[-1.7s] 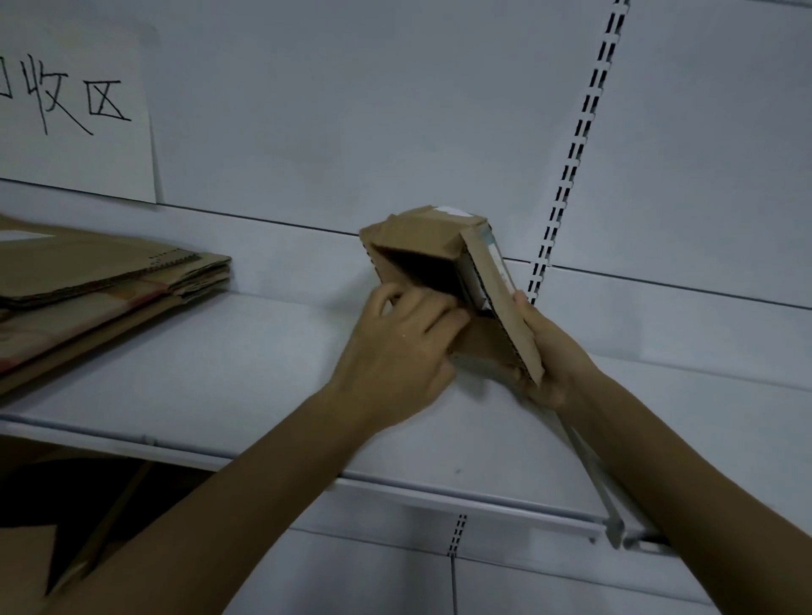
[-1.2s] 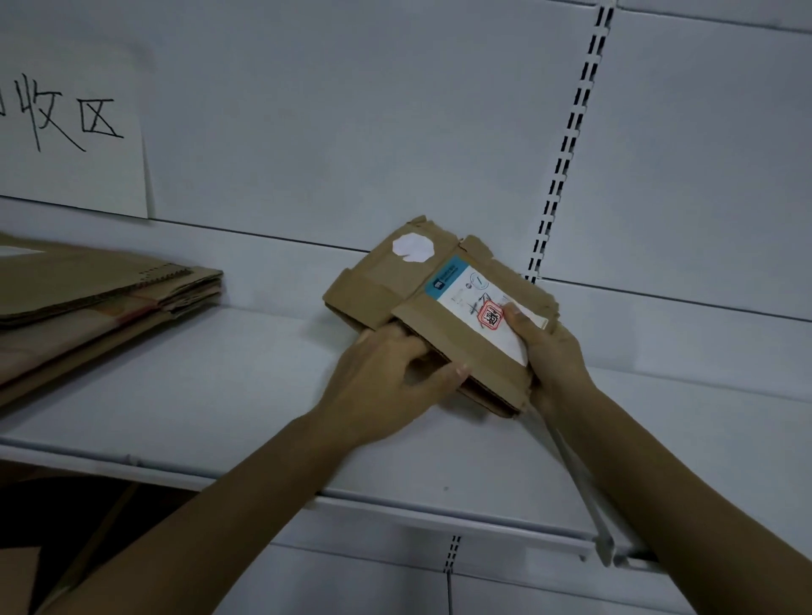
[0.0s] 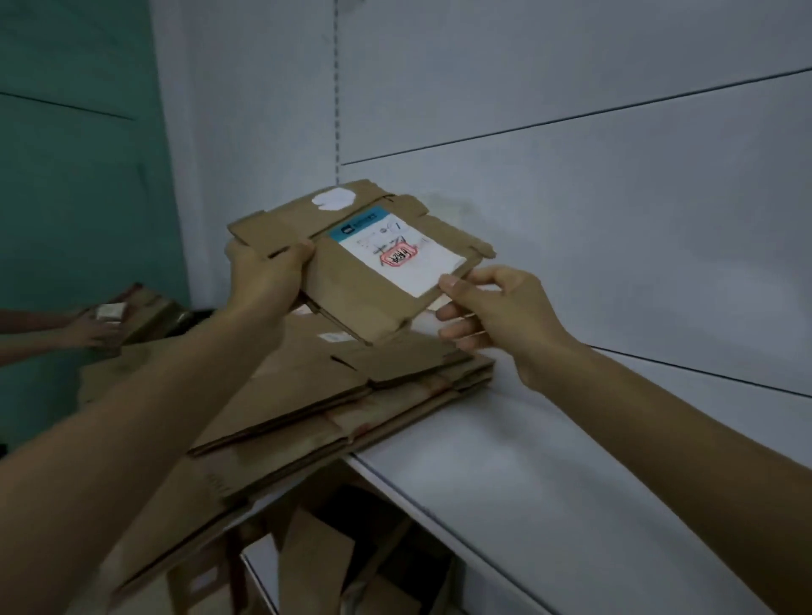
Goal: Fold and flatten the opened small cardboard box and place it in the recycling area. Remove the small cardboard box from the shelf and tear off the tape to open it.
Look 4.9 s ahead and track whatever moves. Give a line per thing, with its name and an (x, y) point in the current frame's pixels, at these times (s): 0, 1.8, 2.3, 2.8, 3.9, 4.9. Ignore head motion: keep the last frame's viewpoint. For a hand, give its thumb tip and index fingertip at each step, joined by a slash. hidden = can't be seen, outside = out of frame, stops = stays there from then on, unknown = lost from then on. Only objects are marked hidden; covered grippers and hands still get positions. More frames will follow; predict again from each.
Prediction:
small cardboard box with torn white label: (403, 577) (403, 577) (410, 589) (416, 602) hidden hidden

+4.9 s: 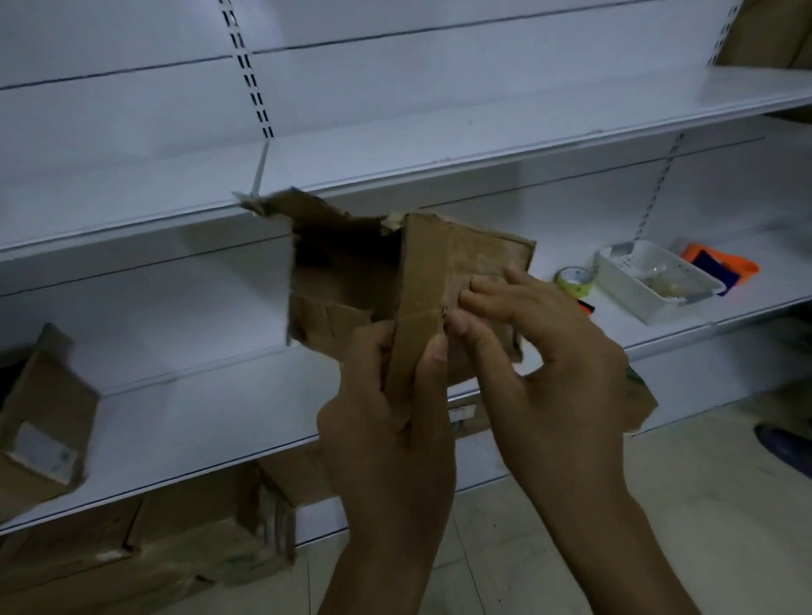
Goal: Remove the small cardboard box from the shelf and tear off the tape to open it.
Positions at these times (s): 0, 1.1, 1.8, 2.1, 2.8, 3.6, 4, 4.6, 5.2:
small cardboard box with torn white label: (406, 285) (353, 367) (348, 349) (371, 364) (402, 375) (399, 417) (405, 392) (480, 414) (492, 368)
crumpled strip of clear tape: hidden (488, 359) (444, 334) (484, 333) (478, 352) (537, 351) (537, 355) (537, 360) (621, 348)
left hand: (450, 335)/(450, 349) (296, 373)/(278, 368) (290, 361)/(275, 354) (310, 360)/(254, 346) (503, 429)/(456, 304) (344, 390)/(328, 358) (388, 429)/(332, 376) (518, 476)/(433, 352) (503, 426)/(434, 334)
right hand: (460, 309)/(460, 289) (537, 365)/(506, 370) (425, 346)/(426, 327) (485, 342)/(463, 337) (497, 340)/(473, 365) (614, 350)/(610, 348) (528, 398)/(501, 377) (539, 374)/(535, 364) (656, 339)/(651, 320)

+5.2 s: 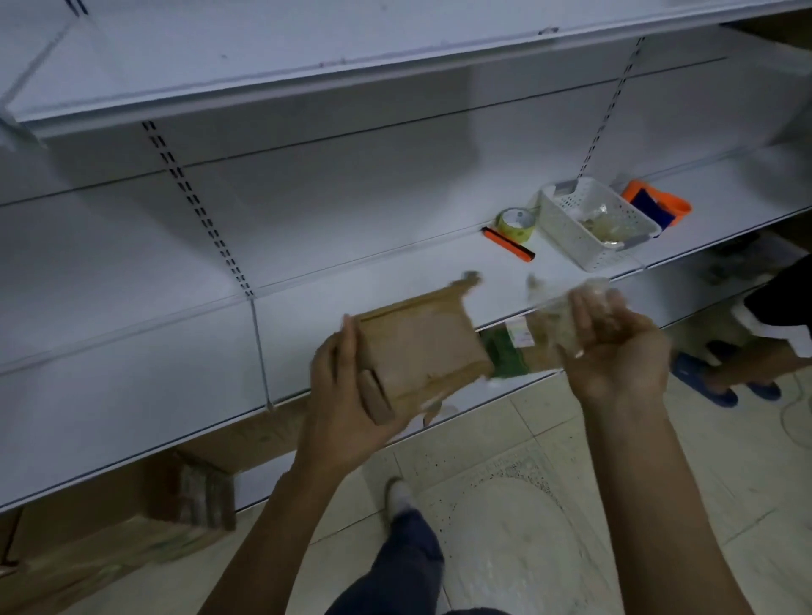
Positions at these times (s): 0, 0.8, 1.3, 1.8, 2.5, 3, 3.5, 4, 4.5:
small cardboard box with torn white label: (416, 353) (512, 212) (558, 205) (566, 198) (562, 229) (529, 340) (397, 547) (167, 593) outside
crumpled strip of clear tape: (565, 317) (557, 239) (630, 186) (589, 219) (592, 222) (592, 222) hidden hidden hidden
left hand: (431, 416)/(342, 311) (514, 253)/(498, 166) (570, 224)/(510, 176) (580, 206)/(511, 172) (554, 206)/(503, 227) (506, 350)/(439, 365) outside outside outside
right hand: (605, 307)/(601, 285) (578, 214)/(567, 210) (641, 174)/(653, 172) (591, 219)/(596, 228) (577, 177)/(563, 204) (531, 213)/(506, 291) (398, 430)/(402, 417) (189, 424)/(190, 413) outside

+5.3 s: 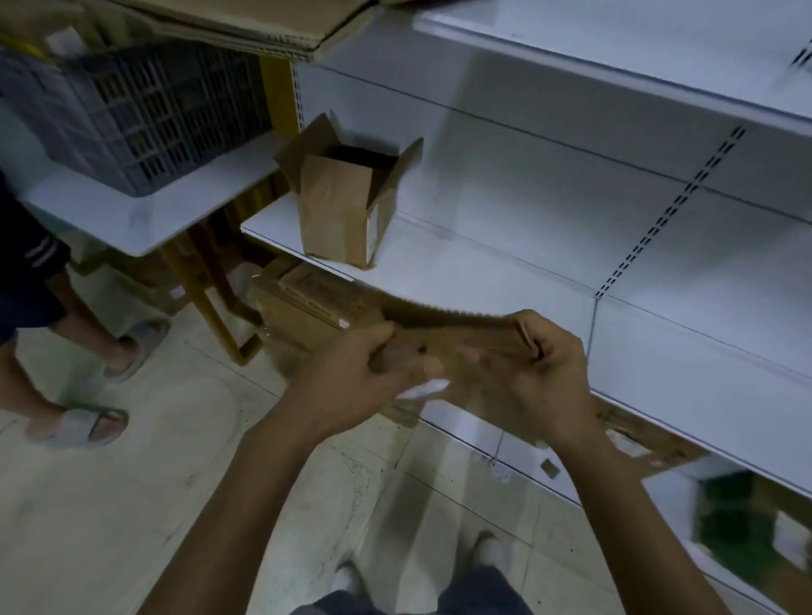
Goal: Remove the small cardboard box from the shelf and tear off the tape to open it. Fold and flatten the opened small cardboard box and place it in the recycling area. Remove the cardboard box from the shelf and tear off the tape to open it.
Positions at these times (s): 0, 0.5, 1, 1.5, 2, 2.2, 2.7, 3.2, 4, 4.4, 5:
small cardboard box with torn white label: (450, 361) (473, 353) (459, 95) outside outside outside (322, 24) (326, 19) outside stops
left hand: (440, 362)/(423, 358) (401, 355)/(378, 253) outside outside outside outside outside outside outside (444, 113)/(456, 99) (318, 224)/(319, 186)
right hand: (470, 355)/(481, 342) (503, 333)/(516, 307) outside outside outside outside outside outside outside (442, 161)/(466, 136) (359, 192)/(368, 186)

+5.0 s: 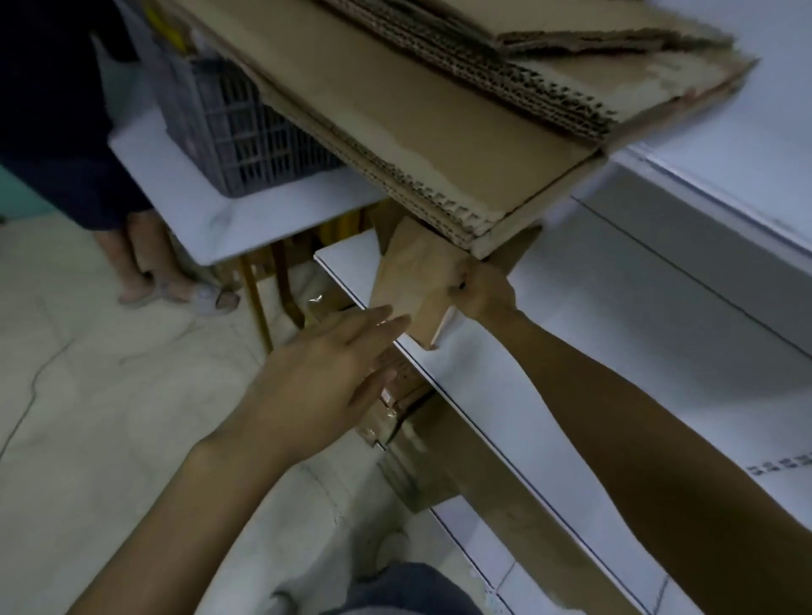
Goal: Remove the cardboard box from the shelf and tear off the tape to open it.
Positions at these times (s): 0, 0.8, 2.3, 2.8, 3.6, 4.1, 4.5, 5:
larger cardboard box with open flaps: (431, 273) (411, 335) hidden hidden outside hidden outside outside
left hand: (387, 372)/(405, 318) (430, 430)/(452, 335) unknown
right hand: (449, 286)/(461, 278) (449, 371)/(450, 374) unknown

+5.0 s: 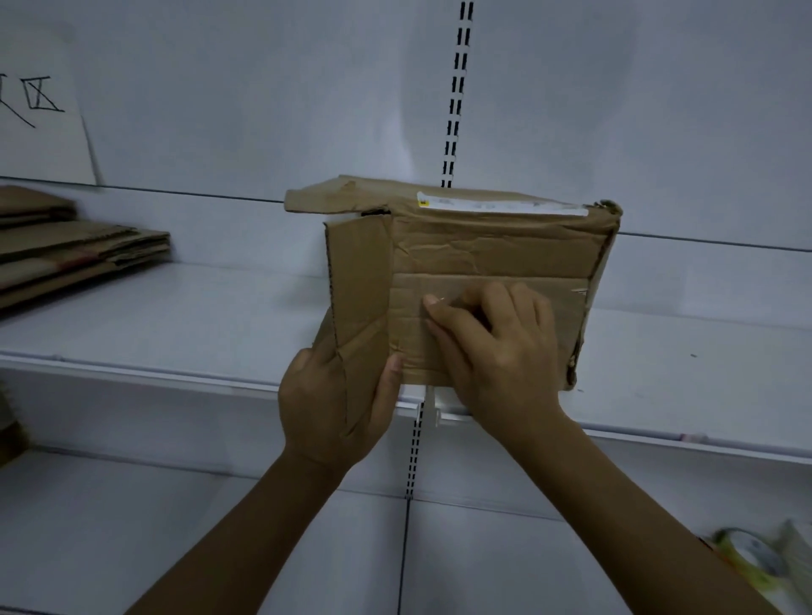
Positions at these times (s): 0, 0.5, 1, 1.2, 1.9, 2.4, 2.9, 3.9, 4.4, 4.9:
larger cardboard box with open flaps: (476, 285) (455, 284) (421, 288) (420, 287) (415, 288) (421, 285) (430, 289) (539, 317) (501, 289) (508, 284)
strip of clear packing tape: (565, 307) (565, 307) (565, 307) (565, 307) (494, 299) (599, 307) (678, 336) (645, 349) (712, 372) outside
left hand: (394, 354)/(378, 344) (392, 350)/(372, 350) (386, 368)/(372, 375) (384, 366)/(376, 371) (395, 366)/(374, 370) (394, 369)/(372, 374) (396, 376)/(376, 369) (755, 312)/(750, 260) (640, 243)/(634, 219) (646, 265)/(634, 221)
right hand: (439, 306)/(445, 300) (439, 309)/(460, 298) (464, 315)/(484, 332) (463, 314)/(479, 334) (466, 310)/(489, 319) (641, 298)/(623, 321) (701, 358)/(697, 379) (661, 388)/(675, 406) (713, 352)/(669, 373) (729, 382)/(672, 376)

